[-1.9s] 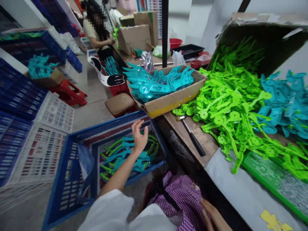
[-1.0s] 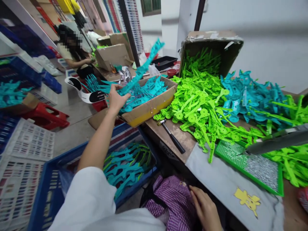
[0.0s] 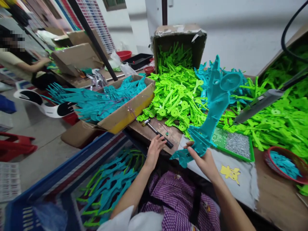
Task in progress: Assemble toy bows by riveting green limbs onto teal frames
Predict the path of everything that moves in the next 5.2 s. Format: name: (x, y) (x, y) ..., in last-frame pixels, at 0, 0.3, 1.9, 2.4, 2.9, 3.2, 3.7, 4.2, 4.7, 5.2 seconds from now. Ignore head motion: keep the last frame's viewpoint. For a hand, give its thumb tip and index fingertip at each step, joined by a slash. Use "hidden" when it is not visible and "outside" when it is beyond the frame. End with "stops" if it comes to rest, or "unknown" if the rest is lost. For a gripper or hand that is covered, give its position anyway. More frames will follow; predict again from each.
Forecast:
teal bow frame: (205, 135) (203, 138) (264, 148) (245, 134) (240, 132) (241, 133) (236, 134) (241, 135) (244, 137) (242, 138)
teal tray of button batteries: hidden hidden outside outside outside outside (289, 184) (288, 187) stops
left hand: (157, 140)/(160, 135) (152, 112)/(155, 111) (235, 181)/(234, 166) (233, 171)/(227, 163) (233, 168)/(226, 158) (234, 168)/(227, 160) (230, 166)/(224, 156) (231, 169)/(227, 158) (231, 171)/(228, 158) (231, 171)/(230, 157)
right hand: (188, 149)/(186, 147) (191, 155)/(188, 154) (258, 157)/(247, 153) outside outside outside (274, 186)/(294, 190) (283, 184)/(279, 181) (271, 174)/(268, 172) (242, 155)/(238, 155)

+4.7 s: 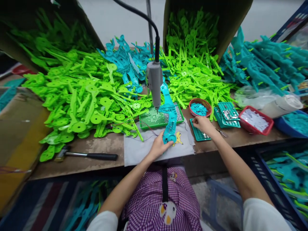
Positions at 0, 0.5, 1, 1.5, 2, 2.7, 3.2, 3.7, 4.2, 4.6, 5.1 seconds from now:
teal bow frame: (170, 109) (169, 110) (172, 109) (173, 108) (174, 109) (175, 108) (184, 112) (186, 122) (193, 138) (192, 140) (195, 147)
thin red wire with black tip: hidden hidden hidden hidden hidden hidden hidden hidden hidden (142, 146) (160, 170)
left hand: (173, 142)/(169, 132) (173, 142)/(169, 131) (173, 143)/(169, 131) (173, 143)/(170, 131) (173, 144)/(170, 131) (174, 145)/(170, 131) (174, 147)/(172, 133) (162, 158)/(165, 143) (156, 161)/(149, 140) (148, 147)/(145, 137) (175, 180)/(186, 181)
right hand: (195, 124)/(194, 124) (173, 125)/(171, 127) (184, 122)/(185, 124) (186, 126)/(188, 127) (187, 131)/(188, 132) (205, 127)/(205, 128) (202, 125)/(204, 118) (230, 115)/(225, 110) (212, 116)/(207, 116) (217, 123)/(208, 123) (231, 139)/(228, 138)

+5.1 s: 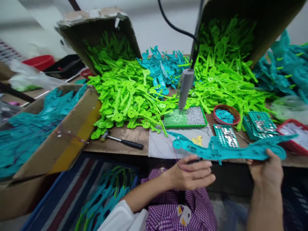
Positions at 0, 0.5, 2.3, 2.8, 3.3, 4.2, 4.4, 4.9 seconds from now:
teal bow frame: (218, 151) (215, 146) hidden hidden (214, 151) (209, 151) (211, 152) (214, 154)
teal bow frame: hidden hidden (9, 94) (53, 89) (113, 103) (128, 124) (128, 125) (144, 136)
thin red wire with black tip: (182, 164) (149, 152) (157, 161) stops
left hand: (198, 176)/(210, 179) (155, 156)/(153, 149) outside (24, 85)/(26, 92) (102, 104)/(100, 109) (121, 127)/(120, 130) (122, 128)/(120, 131) (134, 136)/(132, 135)
right hand: (265, 149)/(262, 148) (259, 155)/(254, 153) unknown

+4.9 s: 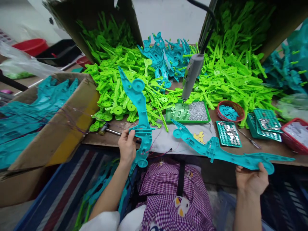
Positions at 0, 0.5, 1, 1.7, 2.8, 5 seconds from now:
teal bow frame: (144, 130) (149, 128) (150, 129) (150, 128) (159, 123) (182, 144)
left hand: (133, 130)/(132, 130) (141, 129)/(140, 131) (142, 131)/(141, 132) (142, 130)/(140, 132) (155, 126)/(153, 122) (79, 111)/(82, 113)
right hand: (258, 163)/(253, 159) (254, 164)/(250, 158) (251, 164)/(249, 155) (255, 166)/(250, 160) unknown

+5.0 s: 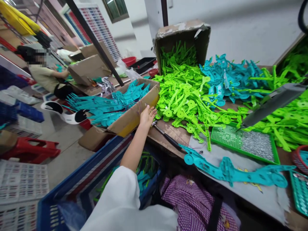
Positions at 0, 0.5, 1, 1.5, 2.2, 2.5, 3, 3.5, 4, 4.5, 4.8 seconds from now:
teal bow frame: (227, 171) (227, 171) (227, 171) (229, 170) (256, 158) (250, 140) (247, 138) stops
left hand: (148, 105)/(149, 107) (145, 104)/(144, 104) (142, 100)/(140, 98) (200, 169)/(209, 155) (248, 197)/(249, 176) (250, 173)/(246, 159) stops

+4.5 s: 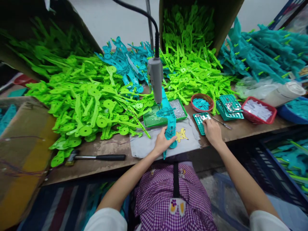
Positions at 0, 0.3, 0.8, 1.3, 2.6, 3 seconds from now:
right hand: (204, 123)/(204, 123) (204, 123)/(204, 123) (197, 128)/(197, 128) (179, 110)/(178, 110) (180, 129)/(180, 124) (173, 130)/(168, 128)

